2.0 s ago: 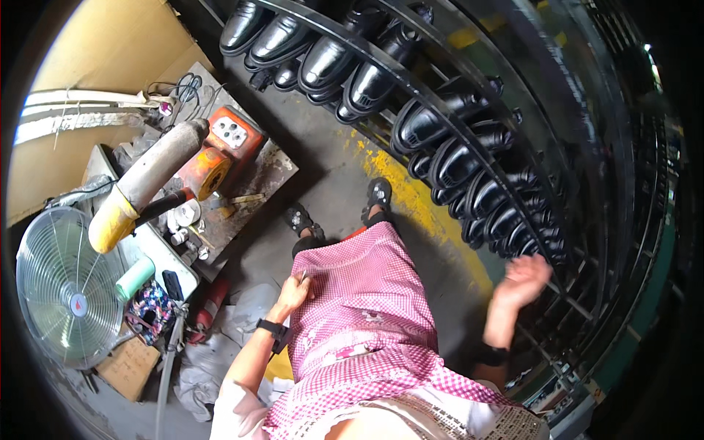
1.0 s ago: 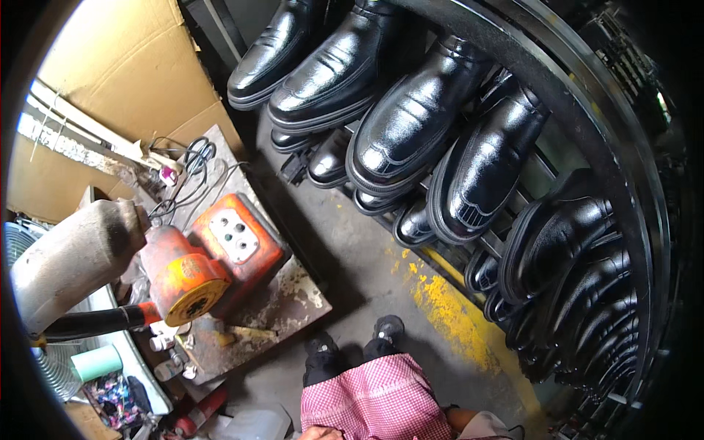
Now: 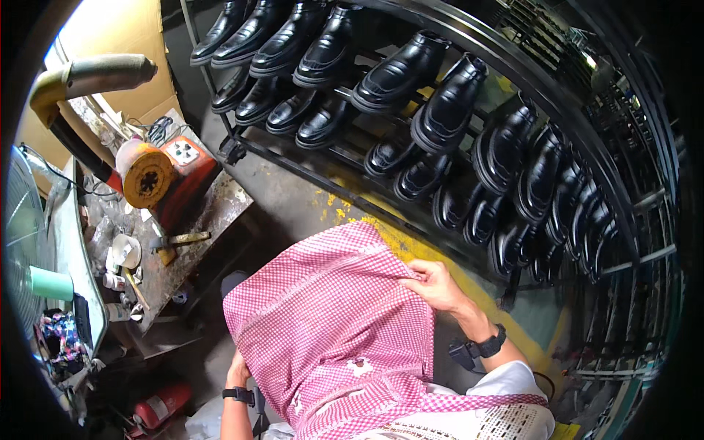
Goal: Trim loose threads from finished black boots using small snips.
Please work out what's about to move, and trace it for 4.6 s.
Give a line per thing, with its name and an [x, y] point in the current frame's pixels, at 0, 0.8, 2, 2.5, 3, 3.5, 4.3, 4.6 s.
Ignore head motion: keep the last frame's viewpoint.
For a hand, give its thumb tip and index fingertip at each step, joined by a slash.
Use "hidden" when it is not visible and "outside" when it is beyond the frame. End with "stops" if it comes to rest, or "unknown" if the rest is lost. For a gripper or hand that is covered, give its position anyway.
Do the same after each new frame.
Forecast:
small pink thread snips: hidden hidden [230, 359] [254, 339] [254, 340] [253, 334] [253, 340] [246, 342]
left hand: [248, 338]/[260, 340] [194, 415]/[193, 407] [207, 343]/[221, 336] [231, 323]/[248, 315] [235, 321]/[252, 313] [232, 317]/[252, 309] [234, 323]/[252, 315] [230, 325]/[246, 316]
right hand: [400, 282]/[397, 274] [274, 372]/[225, 348] [268, 383]/[253, 391] [260, 413]/[242, 425] [309, 416]/[276, 428] outside outside outside

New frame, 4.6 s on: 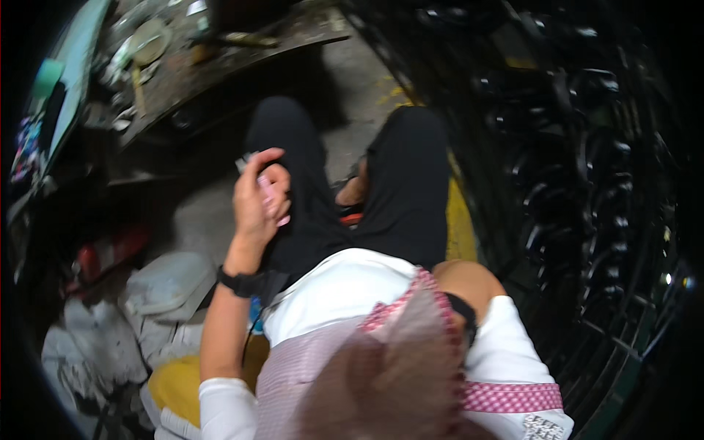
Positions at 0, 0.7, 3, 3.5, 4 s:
small pink thread snips: [264, 189] [268, 190] hidden [290, 157] [276, 163]
left hand: [253, 158]/[281, 154] [258, 158]/[288, 158] [311, 184]/[316, 180] [313, 160]/[320, 156] [303, 165]/[311, 161]

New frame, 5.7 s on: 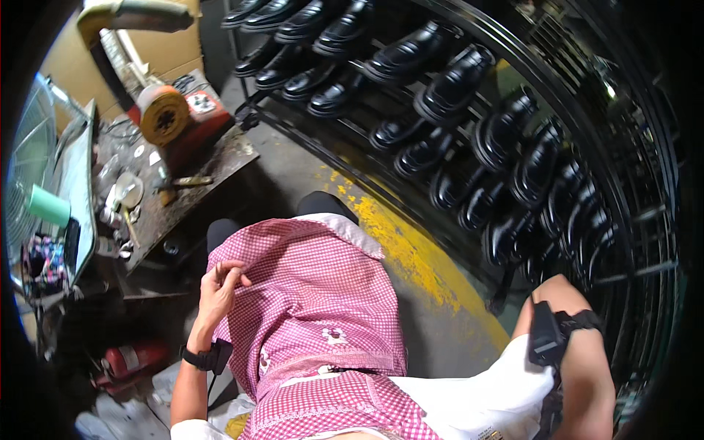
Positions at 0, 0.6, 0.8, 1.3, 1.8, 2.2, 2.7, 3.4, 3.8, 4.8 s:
small pink thread snips: [219, 275] [239, 266] [271, 250] [375, 227] [443, 257] [485, 292] hidden hidden hidden hidden
black leather ankle boot: [549, 266] [549, 266] [549, 266] [549, 266] [549, 266] [549, 266] [549, 266] [549, 266] [549, 266] [518, 317]
left hand: [235, 270]/[241, 267] [232, 234]/[258, 223] [261, 220]/[285, 204] [212, 226]/[202, 211] [238, 258]/[229, 260] [193, 208]/[186, 200] [333, 237]/[345, 217] [348, 241]/[353, 231] [351, 237]/[353, 230] [357, 250]/[360, 236]
right hand: [602, 404]/[599, 419] [370, 248]/[358, 258] [299, 262]/[291, 259] [367, 233]/[363, 228] [439, 250]/[437, 247] [489, 281]/[484, 285] [514, 280]/[533, 269] [519, 270]/[518, 269] [538, 286]/[530, 294] [476, 367]/[467, 372]

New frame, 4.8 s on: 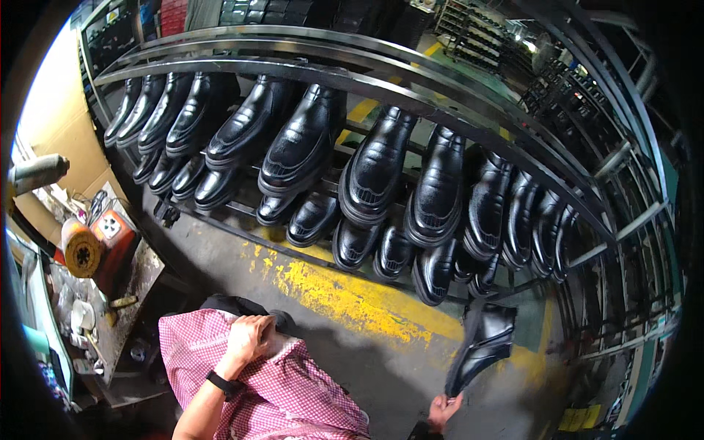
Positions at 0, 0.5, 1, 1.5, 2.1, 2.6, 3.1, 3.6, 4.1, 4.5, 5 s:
small pink thread snips: hidden hidden hidden [228, 349] [227, 344] [244, 328] [238, 360] [376, 379] [459, 372] [506, 352] [528, 288]
black leather ankle boot: [482, 344] [310, 322] [174, 329] [148, 338] [190, 333] [167, 367] [150, 360] [248, 339] [451, 336] [498, 319] [508, 287]
left hand: [273, 334]/[273, 320] [253, 342]/[247, 312] [164, 340]/[189, 321] [197, 355]/[207, 344] [191, 352]/[206, 328] [164, 341]/[184, 318] [179, 335]/[191, 315] [228, 340]/[213, 307] [275, 349]/[272, 333] [280, 341]/[280, 330] [282, 338]/[283, 328]
right hand: [463, 394]/[454, 402] [380, 364]/[377, 367] [262, 339]/[264, 322] [208, 356]/[212, 357] [217, 318]/[217, 338] [228, 328]/[225, 331] [221, 382]/[218, 347] [295, 341]/[288, 313] [450, 363]/[446, 353] [500, 337]/[505, 334] [519, 286]/[527, 282]

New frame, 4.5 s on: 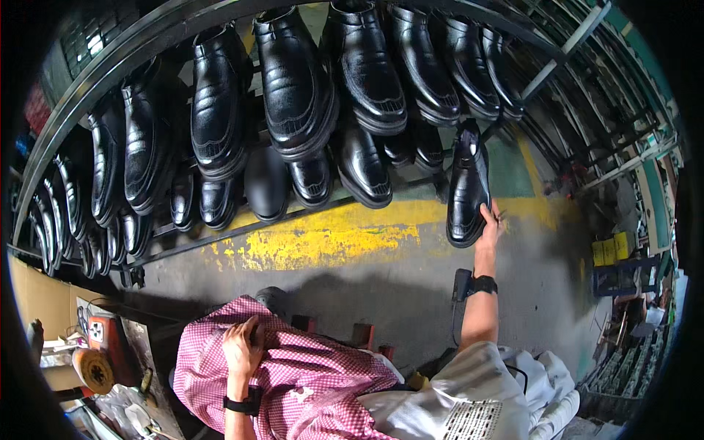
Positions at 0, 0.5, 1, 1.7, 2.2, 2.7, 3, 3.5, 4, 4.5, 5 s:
small pink thread snips: [498, 218] [490, 140] [478, 168] [489, 189] [497, 207] [452, 276] [357, 285] [237, 340] [198, 330] [193, 378] [275, 288]
black leather ankle boot: [468, 189] [463, 147] [457, 151] stops
black leather ankle boot: [428, 146] [428, 146] [428, 146] [431, 147] [448, 166] [376, 249] [234, 368] [195, 416] [190, 409] [170, 414] [190, 387]
left hand: [261, 329]/[256, 319] [262, 325]/[258, 315] [262, 322]/[257, 311] [262, 325]/[257, 317] [262, 323]/[259, 314] [245, 327]/[242, 313] [176, 358]/[205, 340] [182, 401]/[184, 376] [171, 381]/[178, 367] [166, 367]/[178, 355] [174, 369]/[181, 353]
right hand: [483, 205]/[488, 198] [477, 141]/[485, 133] [462, 157]/[456, 169] [445, 142]/[449, 158] [482, 187]/[484, 194] [437, 274]/[429, 269] [344, 314]/[335, 279] [230, 354]/[227, 344] [208, 352]/[215, 345] [185, 378]/[187, 375] [277, 307]/[255, 281]

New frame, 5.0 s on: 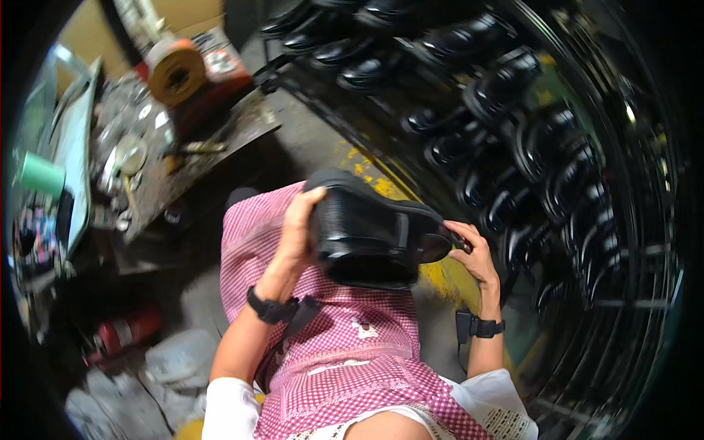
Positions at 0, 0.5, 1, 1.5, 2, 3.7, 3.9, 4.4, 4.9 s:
small pink thread snips: [461, 243] [504, 306] [524, 339] hidden hidden [462, 289] [474, 264] [431, 243] [498, 245]
black leather ankle boot: [374, 231] [483, 269] [545, 293] [554, 265] [547, 273] stops
black leather ankle boot: [536, 248] [536, 248] [536, 248] [536, 248] [536, 248] [410, 224] [389, 198] [377, 197] [373, 236]
left hand: [317, 190]/[327, 188] [389, 203]/[393, 198] [382, 211]/[386, 209] [383, 218]/[389, 214] [390, 224]/[397, 220] [394, 227]/[391, 205] [372, 217]/[356, 198] [373, 232]/[360, 211] [305, 224]/[340, 203]
right hand: [445, 253]/[449, 224] [481, 316]/[483, 300] [525, 320]/[526, 323] [536, 269]/[535, 277] [533, 259]/[521, 265] [455, 284]/[448, 285] [454, 253]/[451, 247] [404, 238]/[402, 247] [519, 230]/[485, 231]

